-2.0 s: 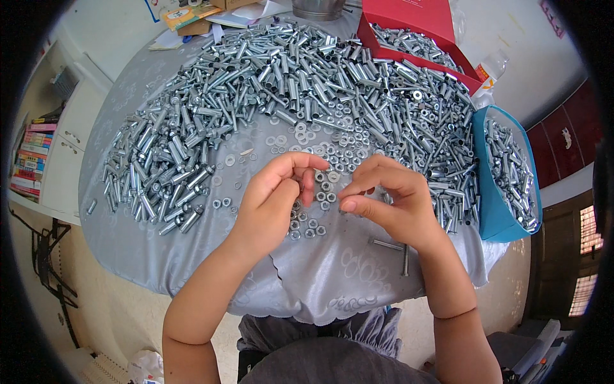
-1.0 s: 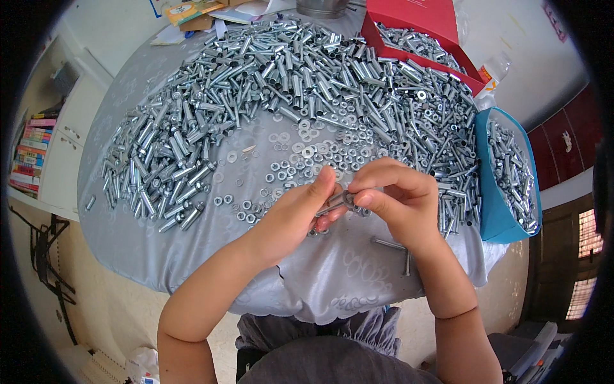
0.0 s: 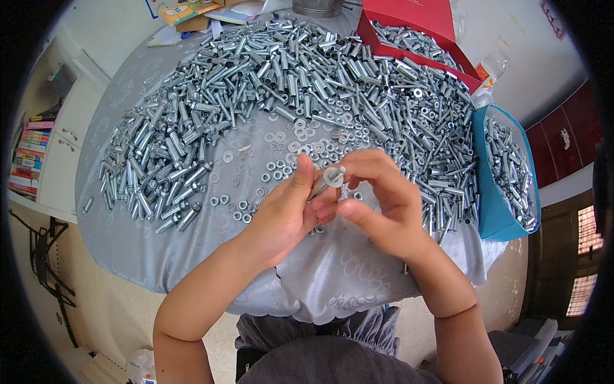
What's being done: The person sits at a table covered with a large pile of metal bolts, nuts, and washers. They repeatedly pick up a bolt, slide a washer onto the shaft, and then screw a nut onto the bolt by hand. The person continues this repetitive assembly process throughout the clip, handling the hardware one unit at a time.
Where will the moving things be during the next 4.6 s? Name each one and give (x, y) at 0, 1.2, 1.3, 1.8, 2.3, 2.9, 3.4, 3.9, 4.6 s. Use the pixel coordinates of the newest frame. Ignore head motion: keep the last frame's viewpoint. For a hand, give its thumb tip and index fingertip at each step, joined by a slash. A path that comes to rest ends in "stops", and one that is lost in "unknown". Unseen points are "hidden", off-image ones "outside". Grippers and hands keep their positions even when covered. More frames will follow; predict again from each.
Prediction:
steel bolt with sleeve: (322, 185) (333, 168) (336, 166) (332, 166) (343, 170) (319, 177) (317, 176) (320, 176) (330, 176)
flat steel washer: (334, 177) (343, 161) (348, 158) (331, 157) (339, 160) (282, 144) (297, 166) hidden hidden
left hand: (297, 149)/(337, 196) (317, 169)/(339, 173) (321, 173)/(340, 170) (329, 177)/(339, 166) (325, 177)/(337, 161) (280, 148)/(273, 107) (292, 170)/(281, 122) (296, 175)/(309, 127) (321, 200)/(340, 162)
right hand: (336, 213)/(337, 172) (362, 160)/(320, 187) (361, 161)/(322, 182) (356, 167)/(329, 168) (357, 174)/(334, 164) (339, 180)/(323, 175) (340, 180)/(324, 177) (340, 181)/(325, 177) (346, 182)/(327, 177)

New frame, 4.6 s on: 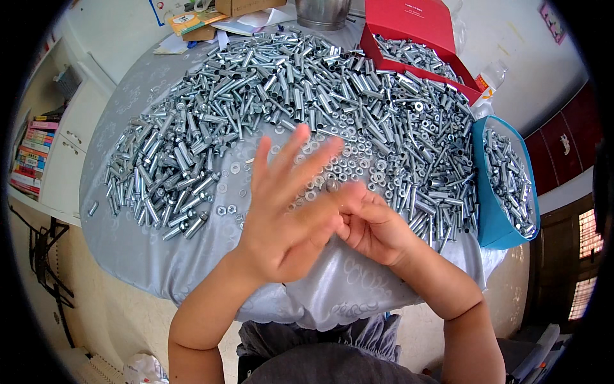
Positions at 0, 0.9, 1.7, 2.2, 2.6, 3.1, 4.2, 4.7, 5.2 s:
steel bolt with sleeve: (334, 188) (344, 194) (339, 216) (335, 232) (348, 224) (349, 220) (333, 214) stops
steel hex nut: hidden hidden hidden hidden hidden hidden (356, 199) (341, 216) (338, 217)
left hand: (327, 211)/(345, 175) (330, 199)/(330, 189) (337, 208)/(335, 202) (344, 211)/(351, 208) (344, 207)/(350, 210) (346, 213)/(349, 217) (329, 210)/(330, 214) stops
right hand: (350, 194)/(331, 189) (351, 189)/(336, 183) (347, 211)/(352, 193) (350, 226)/(356, 204) (352, 230)/(359, 211) (348, 226)/(356, 209) (368, 211)/(362, 191) (347, 224)/(341, 203) (345, 227)/(340, 204)

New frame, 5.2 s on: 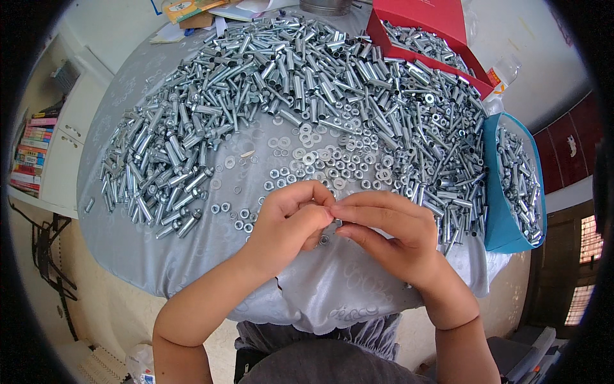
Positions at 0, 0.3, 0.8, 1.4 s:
left hand: (324, 209)/(331, 212) (327, 212)/(330, 213) (323, 197)/(325, 209) (328, 190)/(330, 198)

